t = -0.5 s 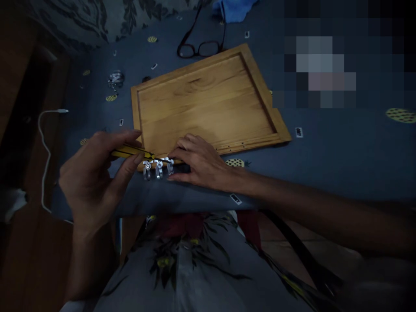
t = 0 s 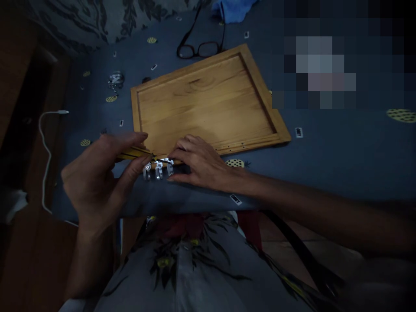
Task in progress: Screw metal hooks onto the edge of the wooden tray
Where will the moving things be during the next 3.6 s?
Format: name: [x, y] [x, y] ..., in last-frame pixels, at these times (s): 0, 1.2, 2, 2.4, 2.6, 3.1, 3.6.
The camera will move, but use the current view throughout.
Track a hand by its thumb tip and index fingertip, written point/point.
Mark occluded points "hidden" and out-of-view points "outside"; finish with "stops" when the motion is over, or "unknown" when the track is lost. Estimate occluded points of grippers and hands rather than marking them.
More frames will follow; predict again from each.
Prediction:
yellow-handled screwdriver: [142, 153] [136, 152] [139, 158] [139, 158] [140, 159] [112, 165] [121, 166]
left hand: [151, 156]/[148, 132] [142, 157]/[131, 129] [148, 161]/[134, 146] [145, 160]/[129, 145] [143, 161]/[129, 146] [120, 175]/[95, 152] [131, 180]/[124, 153]

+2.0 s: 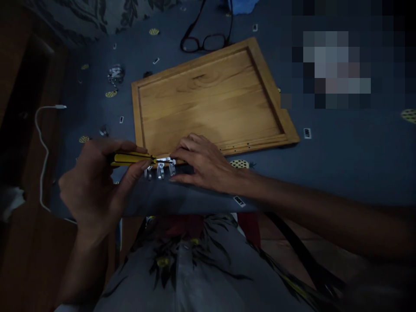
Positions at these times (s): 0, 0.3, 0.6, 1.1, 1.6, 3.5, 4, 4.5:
yellow-handled screwdriver: [140, 159] [140, 158] [141, 159] [112, 165] [122, 167] [123, 162] [129, 159] [136, 157]
left hand: [150, 161]/[135, 146] [147, 160]/[130, 145] [145, 162]/[130, 145] [120, 176]/[94, 152] [131, 180]/[125, 153] [126, 161]/[127, 154] unknown
right hand: [167, 182]/[169, 159] [167, 182]/[169, 159] [168, 183]/[170, 160] [170, 184]/[169, 160] [170, 181]/[169, 160] [177, 163]/[167, 160] [181, 151]/[172, 150] [183, 150]/[177, 151]

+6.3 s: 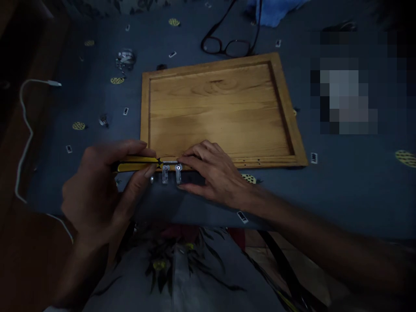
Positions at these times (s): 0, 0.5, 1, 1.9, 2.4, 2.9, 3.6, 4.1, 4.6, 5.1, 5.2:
yellow-handled screwdriver: [147, 163] [153, 157] [152, 155] [152, 154] [140, 159] [148, 160] [154, 160] [117, 146] [143, 129] [148, 123] [148, 122]
left hand: [146, 162]/[140, 145] [157, 158]/[157, 132] [155, 160]/[164, 125] [166, 152]/[160, 137] [145, 160]/[132, 139] [153, 160]/[147, 139] [159, 167]/[164, 146] [123, 147]/[103, 118] [146, 123]/[137, 114] [146, 113]/[141, 111] [146, 114]/[141, 112]
right hand: [176, 187]/[175, 163] [177, 188]/[176, 164] [177, 187]/[175, 164] [177, 187]/[174, 164] [179, 191]/[177, 164] [180, 188]/[177, 163] [180, 188]/[178, 163] [179, 185]/[176, 159] [180, 167]/[179, 141] [176, 149]/[177, 138] [175, 146]/[176, 141]

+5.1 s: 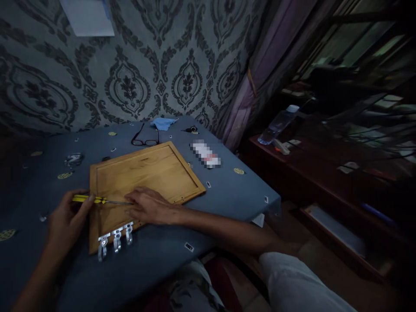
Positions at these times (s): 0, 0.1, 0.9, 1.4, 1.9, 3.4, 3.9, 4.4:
yellow-handled screwdriver: [97, 200] [97, 200] [102, 203] [105, 205] [120, 188] stops
silver metal hook: [44, 218] [44, 218] [44, 218] [44, 218] [44, 218] hidden [95, 258] [105, 256]
left hand: [94, 195]/[89, 193] [94, 195]/[89, 194] [88, 197]/[87, 194] [93, 201]/[93, 191] [26, 193]/[36, 185] [47, 254]/[60, 251] [89, 275]/[77, 259] [110, 271]/[88, 253]
right hand: [124, 214]/[124, 204] [123, 212]/[124, 207] [128, 212]/[121, 211] [127, 213]/[120, 214] [128, 202]/[124, 203] [108, 224]/[107, 221] [77, 276]/[85, 257] [82, 276]/[93, 261]

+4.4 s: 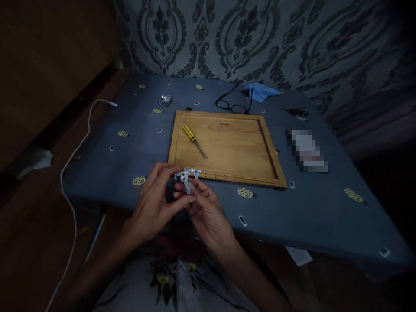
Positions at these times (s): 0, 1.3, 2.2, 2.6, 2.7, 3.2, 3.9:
silver metal hook: [185, 181] [192, 191] [194, 192] [184, 193] [182, 192] [151, 151] [147, 146]
left hand: [191, 192]/[185, 171] [195, 202]/[185, 190] [197, 202]/[190, 181] [187, 204]/[184, 187] [182, 199]/[179, 184] [153, 155]/[148, 149] [149, 148]/[148, 143]
right hand: [187, 183]/[185, 179] [192, 189]/[191, 188] [194, 187]/[191, 189] [184, 191]/[181, 194] [185, 190]/[179, 194] [207, 178]/[203, 173] [202, 150]/[195, 147]

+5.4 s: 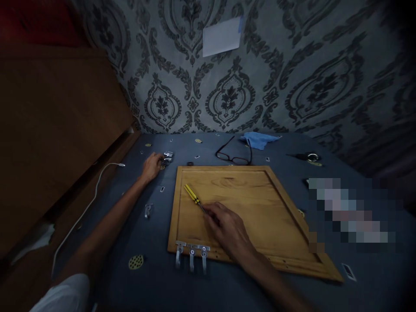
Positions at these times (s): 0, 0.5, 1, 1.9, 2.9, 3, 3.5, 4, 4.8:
silver metal hook: hidden hidden hidden hidden [153, 191] [153, 188] [162, 213] [180, 243] [220, 265]
right hand: [209, 214]/[199, 209] [208, 214]/[199, 210] [208, 214]/[200, 210] [207, 214]/[200, 210] [206, 214]/[200, 210] [206, 214]/[200, 210] [209, 213]/[202, 208] [188, 258]/[185, 258] [222, 282]/[218, 283]

